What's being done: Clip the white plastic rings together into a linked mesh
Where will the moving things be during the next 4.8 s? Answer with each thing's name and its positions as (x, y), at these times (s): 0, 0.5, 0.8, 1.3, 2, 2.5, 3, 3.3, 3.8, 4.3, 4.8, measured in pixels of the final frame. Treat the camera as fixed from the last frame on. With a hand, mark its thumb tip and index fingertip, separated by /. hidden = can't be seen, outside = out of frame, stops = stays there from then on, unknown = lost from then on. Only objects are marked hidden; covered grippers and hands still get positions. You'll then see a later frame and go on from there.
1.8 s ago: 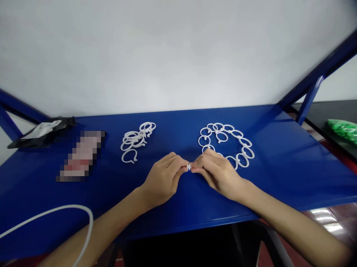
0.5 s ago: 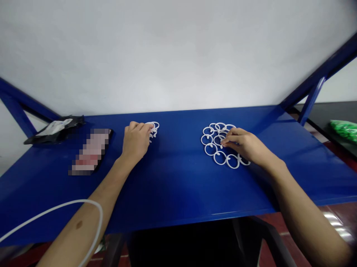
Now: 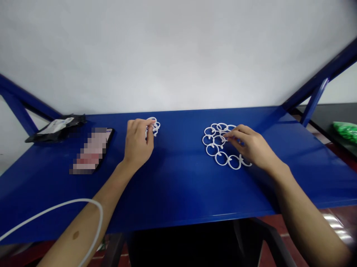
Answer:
white plastic ring: (151, 122) (193, 156) (194, 160) (197, 154) (202, 149) (227, 145) (227, 148) stops
white plastic ring: hidden hidden hidden hidden hidden hidden (152, 130) (151, 125) (163, 131) (189, 157) (192, 158)
left hand: (153, 127)/(157, 124) (192, 159)/(191, 157) (192, 159)/(194, 161) (192, 158)/(198, 158) (188, 157)/(192, 150) (152, 136)/(154, 131) (152, 136)/(152, 136) (151, 133)/(152, 133) (163, 134)/(164, 134) (187, 154)/(189, 156) (190, 155)/(197, 154)
right hand: (228, 139)/(223, 137) (201, 161)/(197, 157) (201, 163)/(198, 166) (206, 158)/(200, 159) (215, 153)/(211, 151) (236, 147)/(234, 146) (235, 150)/(233, 149) (235, 150)/(233, 150) (225, 149)/(221, 147) (193, 156)/(191, 159) (197, 160)/(196, 157)

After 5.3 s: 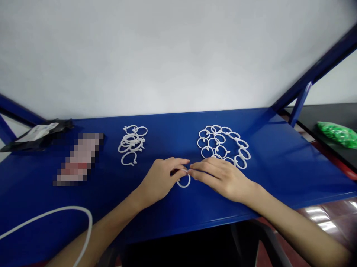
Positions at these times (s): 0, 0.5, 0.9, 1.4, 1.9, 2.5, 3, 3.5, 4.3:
white plastic ring: (184, 179) (207, 167) (231, 147) (230, 150) stops
white plastic ring: hidden hidden hidden hidden (141, 138) (184, 157) (183, 163) (183, 163) (234, 139)
left hand: (187, 169)/(192, 163) (181, 160)/(182, 147) (148, 141)/(142, 135) (146, 142)/(141, 137) (143, 138)/(143, 134) (179, 157)/(179, 155) (180, 161)/(182, 163) (184, 161)/(183, 157) (175, 154)/(177, 155)
right hand: (200, 176)/(188, 173) (223, 162)/(215, 162) (238, 142)/(235, 143) (236, 144)/(232, 145) (230, 143)/(225, 141) (181, 158)/(182, 161) (187, 163)/(186, 167) (188, 164)/(184, 154) (230, 144)/(231, 138)

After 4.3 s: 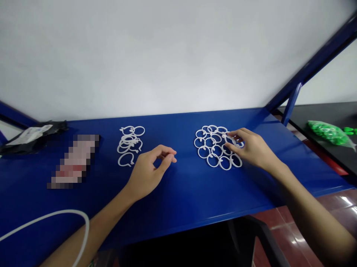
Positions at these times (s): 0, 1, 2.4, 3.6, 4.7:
left hand: (172, 154)/(175, 155) (174, 155)/(176, 157) (134, 139)/(136, 133) (126, 135)/(135, 129) (132, 137)/(145, 126)
right hand: (226, 143)/(227, 137) (231, 139)/(227, 138) (172, 174)/(169, 172) stops

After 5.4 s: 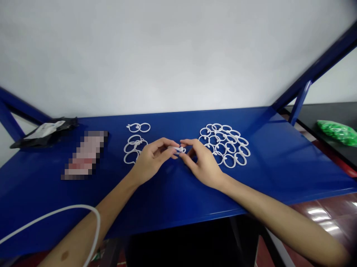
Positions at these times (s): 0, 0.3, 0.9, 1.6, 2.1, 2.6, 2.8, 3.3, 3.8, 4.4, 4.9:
white plastic ring: (180, 151) (181, 154) (185, 158) (227, 136) (224, 138) stops
white plastic ring: hidden hidden (161, 150) (161, 150) (161, 150) (164, 147) (175, 153) (175, 156) (184, 151) (177, 155) (181, 159)
left hand: (176, 148)/(178, 147) (180, 149)/(181, 149) (182, 157)/(187, 160) (168, 153)/(168, 145) (169, 154)/(170, 148) (166, 151)/(171, 149) (173, 153)/(176, 151) (174, 147)/(174, 151) (177, 152)/(180, 149) (176, 149)/(178, 146) (180, 156)/(185, 156)
right hand: (181, 155)/(180, 144) (183, 153)/(182, 154) (187, 159)/(187, 164) (228, 140)/(226, 139) (225, 144)/(223, 142) (224, 141)/(220, 140) (191, 156)/(186, 146) (178, 156)/(180, 161) (186, 146)/(184, 145) (181, 153)/(182, 154) (184, 159)/(184, 164)

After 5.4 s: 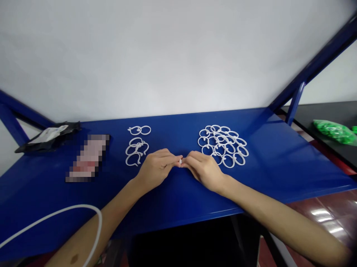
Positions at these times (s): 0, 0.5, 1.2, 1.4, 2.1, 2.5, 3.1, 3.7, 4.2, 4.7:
white plastic ring: (181, 161) (195, 140) stops
white plastic ring: (136, 142) (137, 142) (138, 141) (137, 140) (167, 147) (179, 156) (179, 160) (179, 155) (189, 168) (188, 167)
left hand: (179, 159)/(185, 162) (139, 141)/(144, 135) (138, 141)/(140, 141) (137, 140)/(138, 140) (163, 148)/(164, 147) (177, 155)/(178, 156) (175, 157)/(182, 158) (174, 151)/(177, 153) (187, 172)/(191, 175) (191, 176)/(188, 183)
right hand: (182, 162)/(182, 166) (197, 144)/(194, 145) (197, 147)/(196, 146) (197, 147)/(196, 145) (180, 162)/(177, 148) (183, 155)/(182, 153) (183, 161)/(182, 165) (182, 160)/(180, 159) (197, 172)/(191, 171) (195, 179)/(190, 176)

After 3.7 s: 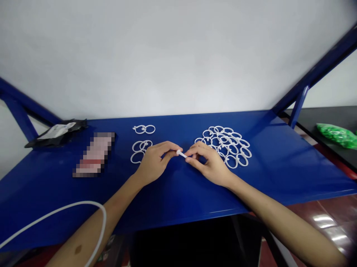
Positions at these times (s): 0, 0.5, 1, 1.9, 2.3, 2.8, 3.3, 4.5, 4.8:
white plastic ring: (183, 154) (192, 167) (191, 167) (215, 161) stops
white plastic ring: (139, 146) (139, 146) (139, 146) (141, 145) (144, 137) (173, 156) (176, 163) (204, 150) (245, 160)
left hand: (178, 150)/(181, 153) (191, 171)/(195, 174) (194, 175)/(192, 182) (143, 148)/(144, 146) (144, 140)/(146, 134) (170, 153)/(172, 153) (175, 159)/(180, 161) (159, 149)/(162, 140) (146, 146)/(148, 141)
right hand: (186, 159)/(184, 158) (201, 171)/(195, 170) (198, 178)/(193, 175) (221, 169)/(221, 172) (209, 164)/(208, 163) (177, 155)/(177, 156) (180, 162)/(179, 166) (213, 156)/(210, 155) (253, 165)/(251, 163)

